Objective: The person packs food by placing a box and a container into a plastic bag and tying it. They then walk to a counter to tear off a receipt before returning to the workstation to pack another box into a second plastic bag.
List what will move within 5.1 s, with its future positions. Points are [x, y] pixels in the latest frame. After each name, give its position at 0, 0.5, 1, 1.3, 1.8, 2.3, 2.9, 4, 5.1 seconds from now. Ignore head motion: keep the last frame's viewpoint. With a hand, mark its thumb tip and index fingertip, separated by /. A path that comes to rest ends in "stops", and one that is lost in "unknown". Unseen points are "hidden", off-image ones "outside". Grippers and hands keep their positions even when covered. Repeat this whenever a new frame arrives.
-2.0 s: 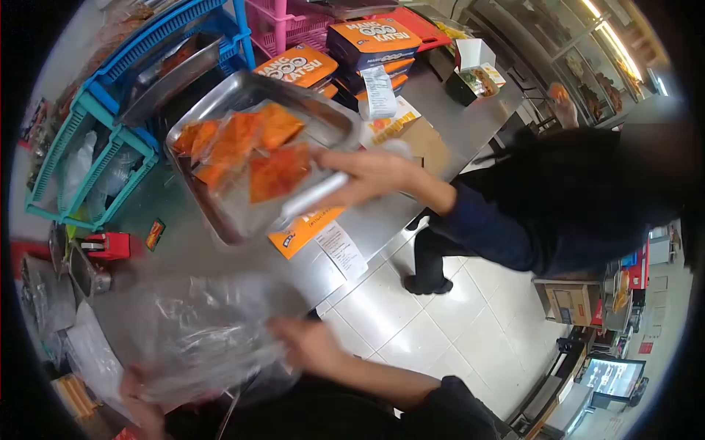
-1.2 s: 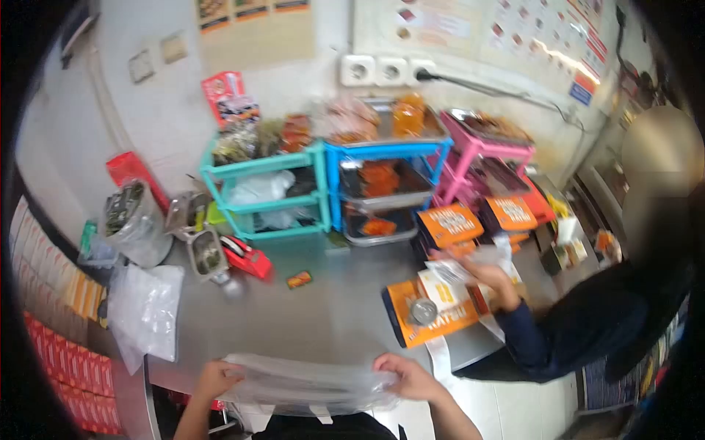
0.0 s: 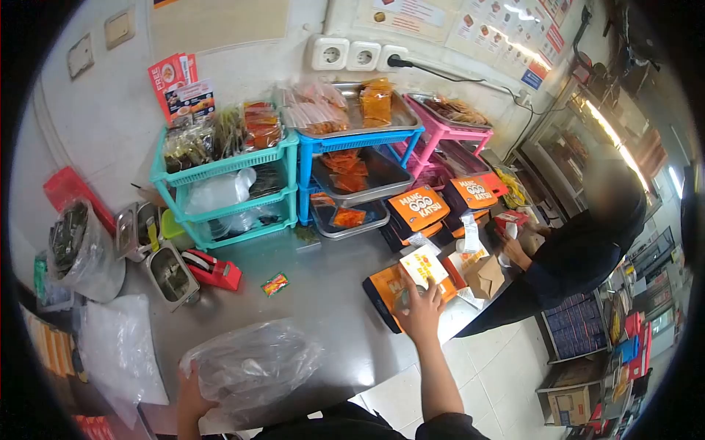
large clear plastic bag: [251, 368] [243, 372] [237, 375] [242, 372] [240, 374] [240, 374] hidden [248, 370] [225, 411]
orange Mang Katsu box: [403, 293] [403, 293] [403, 293] [405, 292] [421, 322] [492, 343] [237, 375] [231, 365] [256, 365]
small white box with yellow lettering: [424, 266] [424, 266] [338, 305] [316, 322] [316, 322] [316, 322] [316, 322] [316, 322] [311, 312]
small clear can with silver lid: [408, 299] [279, 303] stops
white paper receipt: [429, 334] [429, 334] [429, 334] [429, 334] [412, 357] [392, 333] [161, 336] stops
left hand: [222, 410]/[190, 362] [225, 421]/[187, 379] [222, 418]/[188, 379] [211, 387]/[208, 382] [403, 375]/[410, 359] [372, 370]/[377, 364] [197, 398]/[188, 381] [254, 408]/[233, 378] [173, 428]/[152, 387]
right hand: [397, 308]/[409, 284] [331, 306]/[334, 274] [342, 331]/[347, 293] [434, 289]/[452, 275] [442, 342]/[460, 335] [496, 388]/[501, 374] [257, 394]/[254, 363] [294, 352]/[294, 348] [318, 334]/[311, 294]

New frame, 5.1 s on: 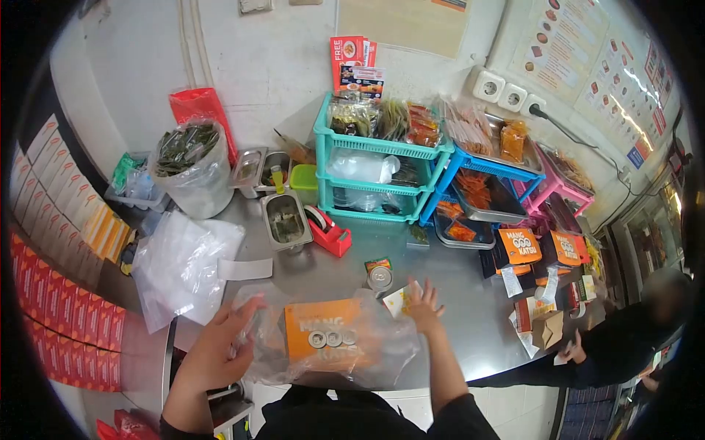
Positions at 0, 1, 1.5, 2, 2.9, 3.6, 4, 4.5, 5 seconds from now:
large clear plastic bag: [331, 343] [319, 319] [306, 318] stops
small white box with yellow lettering: [402, 300] [315, 334] [319, 329] stops
narrow clear plastic bag: hidden hidden hidden hidden hidden hidden hidden [128, 199] [145, 198]
pack of clear plastic bags: hidden [143, 225] [143, 225] [152, 222] [135, 238] [133, 250] [134, 247] [141, 255] [143, 242]
left hand: [248, 346]/[257, 298] [221, 351]/[208, 292] [166, 310]/[155, 298] [131, 249]/[129, 248] [122, 238]/[126, 241] [116, 242]/[118, 237] [117, 245]/[120, 242] [119, 242]/[119, 240] [165, 229]/[181, 222]
right hand: [401, 321]/[412, 284] [315, 355]/[281, 338] [149, 250]/[146, 239] [156, 236]/[156, 233] [130, 201]/[132, 200] [123, 210]/[121, 205] [125, 208]/[124, 202] [135, 169]/[134, 166] [104, 173]/[106, 172]

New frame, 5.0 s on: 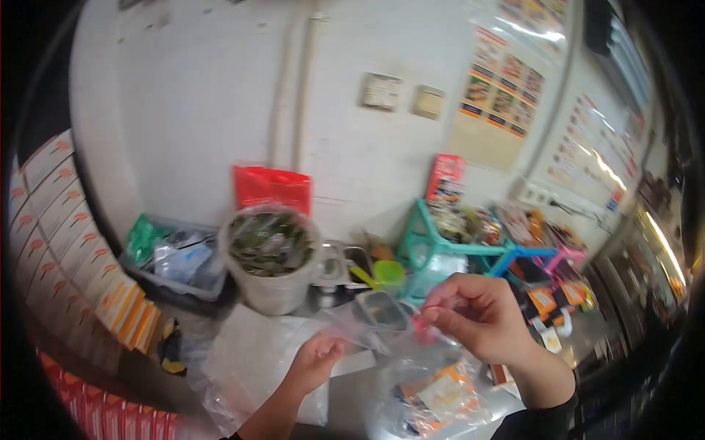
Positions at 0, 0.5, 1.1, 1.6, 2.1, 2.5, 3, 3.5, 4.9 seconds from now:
small clear can with silver lid: hidden [464, 348] [464, 348] [464, 348] [464, 348] [464, 348] [464, 348] [488, 334] [367, 430]
narrow clear plastic bag: [374, 328] [531, 396] [547, 413] [548, 406] [547, 395] [538, 392] [495, 402] [352, 421] [362, 435]
left hand: [349, 350]/[352, 338] [522, 400]/[522, 397] [548, 410]/[544, 411] [547, 400]/[543, 400] [530, 396]/[523, 391] [522, 407]/[530, 398] [484, 431]/[487, 428] outside/[342, 429] outside/[329, 438]
right hand: [430, 318]/[428, 317] [556, 382]/[557, 376] [554, 410]/[553, 407] [551, 405]/[553, 399] [567, 392]/[568, 384] [547, 386]/[547, 379] [501, 381]/[506, 369] [491, 339]/[498, 323] [397, 423]/[400, 408]

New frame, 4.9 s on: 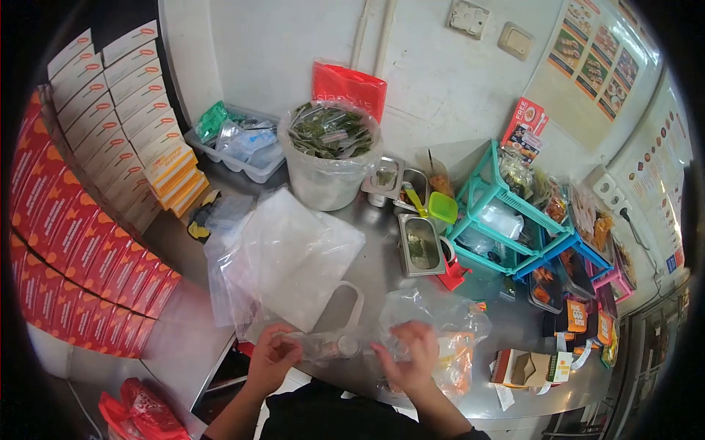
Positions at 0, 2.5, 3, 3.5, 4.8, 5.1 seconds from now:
large clear plastic bag: [435, 335] [435, 335] [435, 335] [435, 335] [409, 343] [440, 356]

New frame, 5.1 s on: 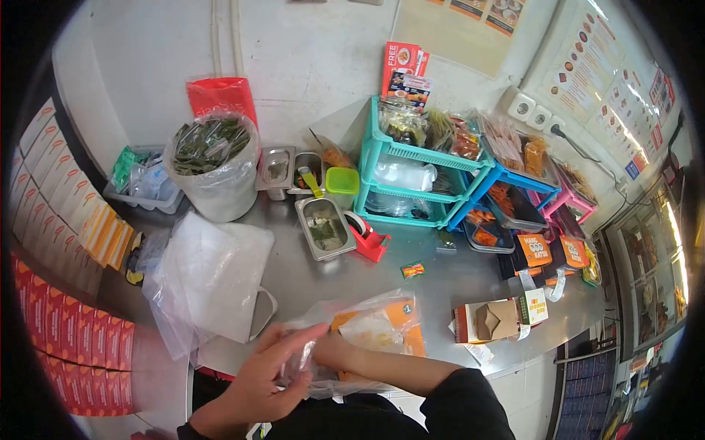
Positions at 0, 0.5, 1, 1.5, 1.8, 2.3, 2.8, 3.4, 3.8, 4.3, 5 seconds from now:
large clear plastic bag: [352, 341] [375, 341] [340, 316] [323, 380] [343, 372] [351, 357] [434, 226] [338, 338] [339, 337] [335, 336] [334, 335]
orange Mang Katsu box: [383, 335] [383, 335] [383, 335] [383, 335] [383, 335] [453, 358] [470, 335] [308, 341] [304, 332] [303, 326] [311, 324]
small white box with yellow lettering: [372, 332] [372, 332] [372, 332] hidden hidden hidden [501, 301] hidden hidden hidden hidden
left hand: [301, 377]/[321, 330] [288, 416]/[212, 302] [350, 331]/[349, 326] [367, 365]/[372, 354] [351, 369]/[356, 361] [454, 367]/[448, 365] [592, 256]/[575, 257] [325, 345]/[333, 323] [324, 344]/[333, 325] [326, 344]/[331, 325] [333, 355]/[341, 338]
right hand: [324, 364]/[308, 352] [514, 370]/[526, 333] [376, 342]/[384, 317] [356, 389]/[344, 374] [360, 356]/[343, 326] [524, 355]/[556, 312] [527, 303]/[537, 267] [384, 261]/[380, 260] [314, 215]/[314, 220] stops

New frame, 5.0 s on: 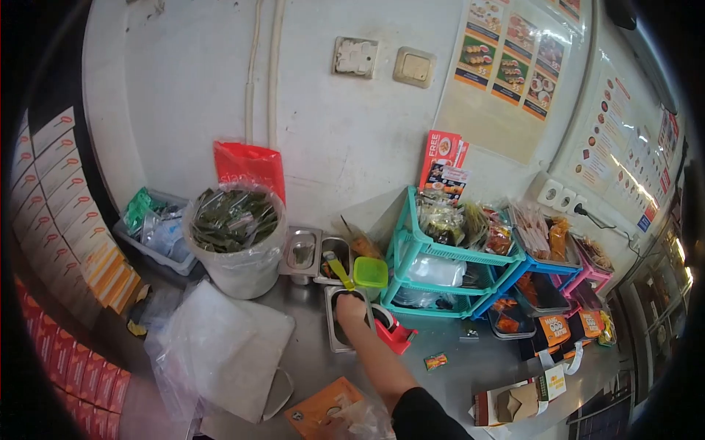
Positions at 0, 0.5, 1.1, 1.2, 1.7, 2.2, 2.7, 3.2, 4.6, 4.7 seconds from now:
large clear plastic bag: [347, 418] [345, 432] [349, 437] [351, 438] [351, 431] outside outside [330, 429] outside outside
orange Mang Katsu box: [327, 410] [340, 418] [341, 416] [342, 416] [337, 416] [333, 414] [339, 412] [353, 415] [338, 412] [336, 412]
left hand: outside/[361, 427] outside/[359, 430] outside/[354, 436] outside/[353, 435] outside/[346, 437] outside outside/[353, 437] [347, 436]/[344, 429] outside/[355, 438] outside/[357, 439]
right hand: [341, 303]/[342, 306] [362, 311]/[365, 307] [379, 330]/[378, 327] [372, 323]/[370, 319] [347, 324]/[343, 324] [371, 422]/[369, 418] [372, 436]/[364, 430] outside [367, 435]/[365, 429] outside/[368, 437]

